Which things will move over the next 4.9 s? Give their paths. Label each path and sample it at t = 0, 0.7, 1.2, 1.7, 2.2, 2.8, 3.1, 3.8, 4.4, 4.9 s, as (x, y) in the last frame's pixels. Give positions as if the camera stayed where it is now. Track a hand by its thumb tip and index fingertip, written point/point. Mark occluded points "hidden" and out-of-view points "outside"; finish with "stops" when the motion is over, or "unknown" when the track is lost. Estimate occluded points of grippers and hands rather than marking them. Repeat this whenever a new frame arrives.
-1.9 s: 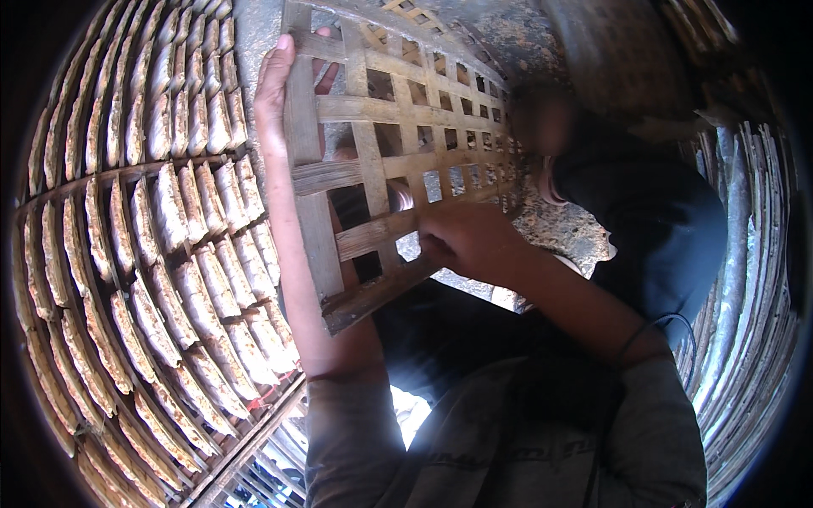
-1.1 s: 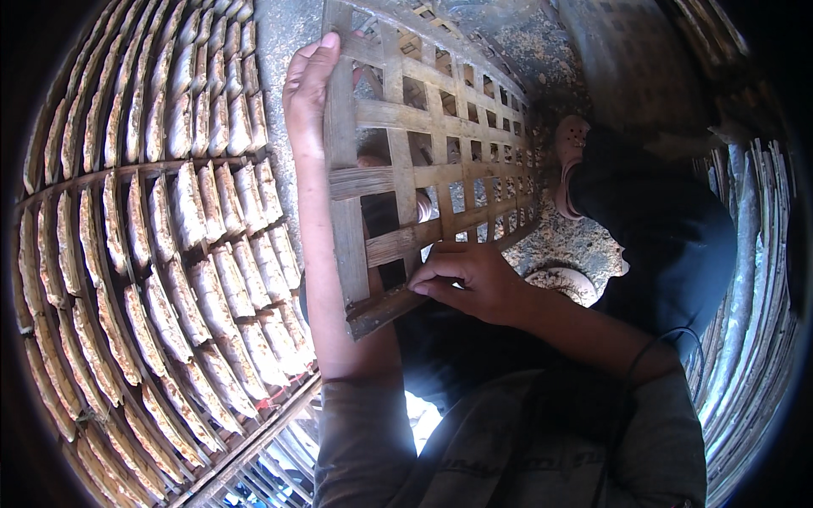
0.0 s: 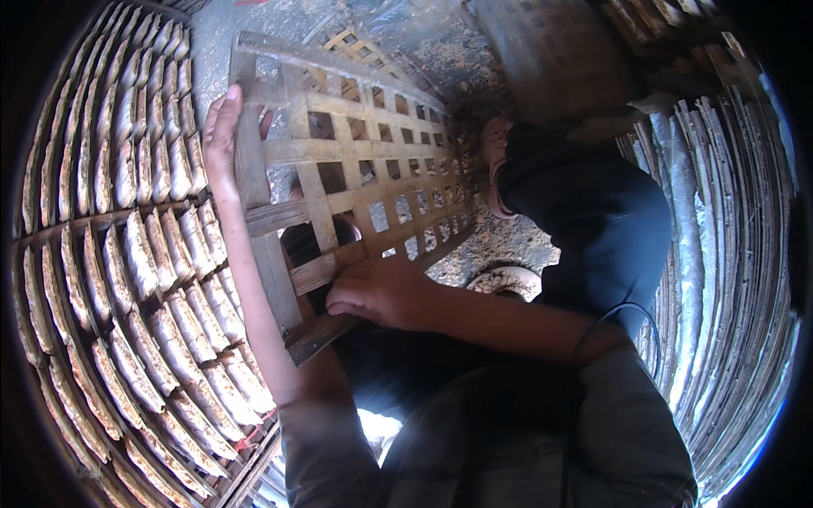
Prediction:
woven bamboo lattice tray: (375, 178) (367, 187) (353, 190) (340, 177) (339, 172) (338, 172) (336, 178) (334, 175) (331, 169) (331, 181)
left hand: (230, 89)/(246, 89) (212, 121)/(233, 111) (190, 173)/(204, 148) (188, 185)/(198, 155) (190, 181)/(198, 152) (195, 175)/(200, 150) (197, 176)/(199, 154) (200, 170)/(201, 156) (204, 166)/(207, 154) (213, 156)/(216, 148)
right hand: (339, 313)/(337, 306) (399, 253)/(397, 225) (418, 145)/(412, 136) (394, 118)/(395, 119) (397, 121)/(398, 114) (390, 125)/(389, 118) (397, 129)/(390, 120) (387, 111)/(387, 107) (387, 106)/(385, 111) (369, 112)/(366, 110)

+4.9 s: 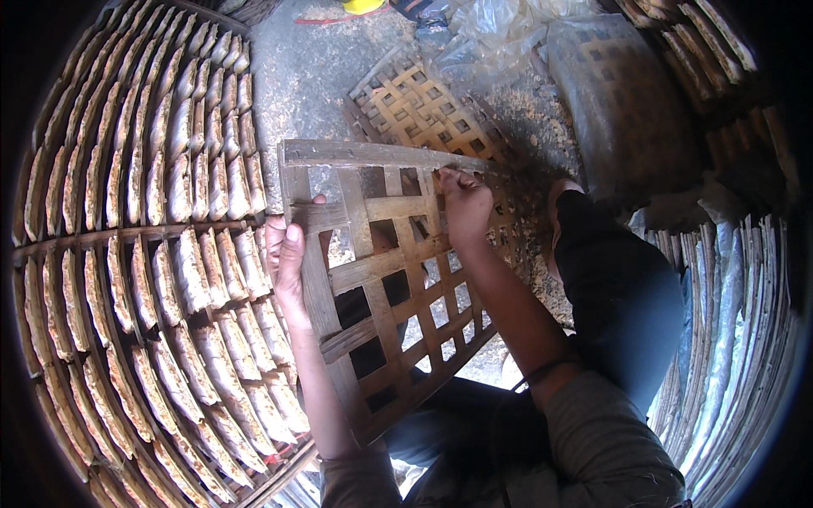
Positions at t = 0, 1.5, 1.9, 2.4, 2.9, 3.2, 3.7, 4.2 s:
woven bamboo lattice tray: (413, 269) (419, 280) (426, 279) (437, 282) (434, 274) (453, 284) (408, 277) (269, 382)
left hand: (289, 228)/(292, 217) (295, 222)/(300, 214) (314, 210)/(316, 195) (344, 190)/(341, 178) (301, 191)/(322, 159) (319, 212)/(323, 153) (255, 432)/(202, 364) unknown
right hand: (444, 174)/(441, 170) (433, 189)/(424, 174) (429, 184)/(420, 167) (380, 183)/(364, 133) (455, 180)/(453, 157) (489, 206)/(496, 184) (515, 249)/(497, 252) (606, 146)/(537, 113)

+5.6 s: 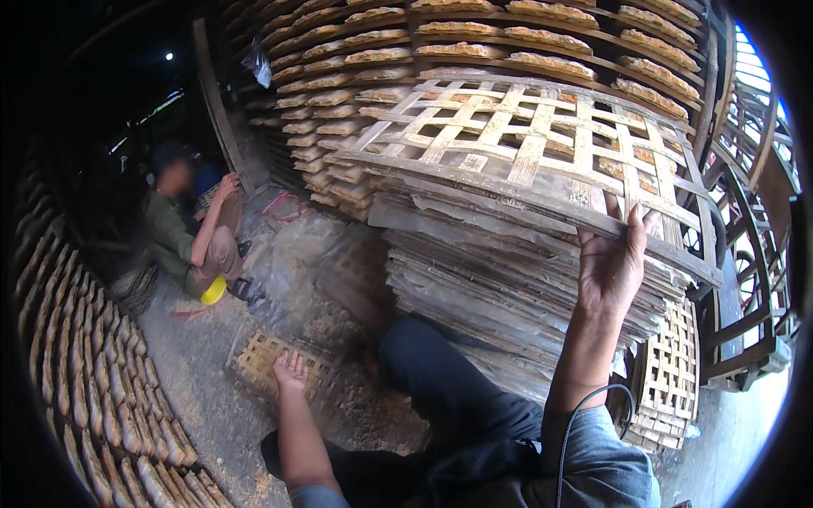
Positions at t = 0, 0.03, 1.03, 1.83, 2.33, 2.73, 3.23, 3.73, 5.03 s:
woven bamboo lattice tray: (533, 146) (534, 145) (351, 214) (258, 357) (284, 309) (324, 253) (268, 280) (269, 338) (281, 323)
left hand: (278, 353)/(284, 349) (278, 353)/(283, 348) (256, 358)/(278, 311) (220, 415)/(222, 412) (241, 362)/(248, 368) (280, 348)/(262, 340) (258, 311)/(226, 301) (235, 332)/(220, 327) (236, 352)/(232, 349)
right hand: (639, 208)/(648, 204) (635, 207)/(645, 206) (358, 303)/(419, 261) (315, 281)/(298, 300) (335, 271)/(333, 268) (342, 252)/(352, 234) (318, 263)/(313, 254) (292, 301)/(283, 302) (270, 374)/(244, 348)

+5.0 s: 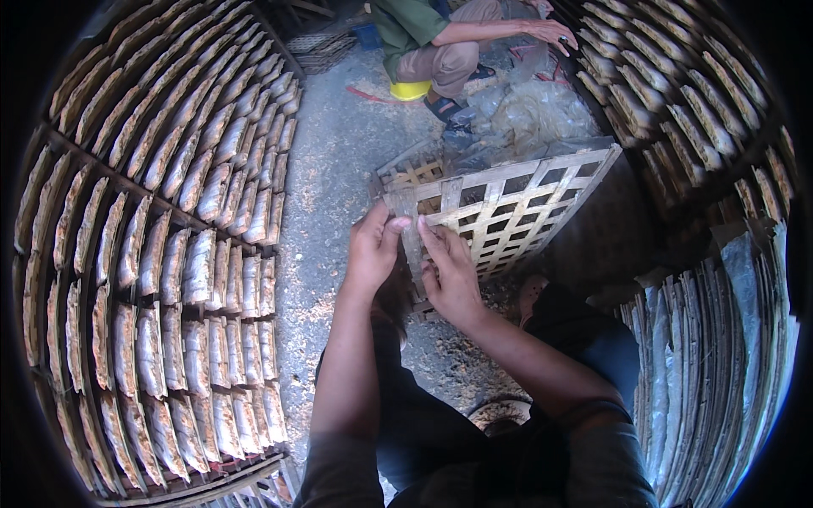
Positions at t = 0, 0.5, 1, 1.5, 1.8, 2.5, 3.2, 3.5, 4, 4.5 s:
right hand: (430, 267)/(422, 219) (434, 265)/(425, 231) (430, 262)/(429, 250) (433, 257)/(432, 230) (435, 269)/(429, 234) (437, 271)/(434, 253) (438, 284)/(429, 254) (441, 296)/(432, 277) (432, 278)/(434, 256) (432, 272)/(434, 256)

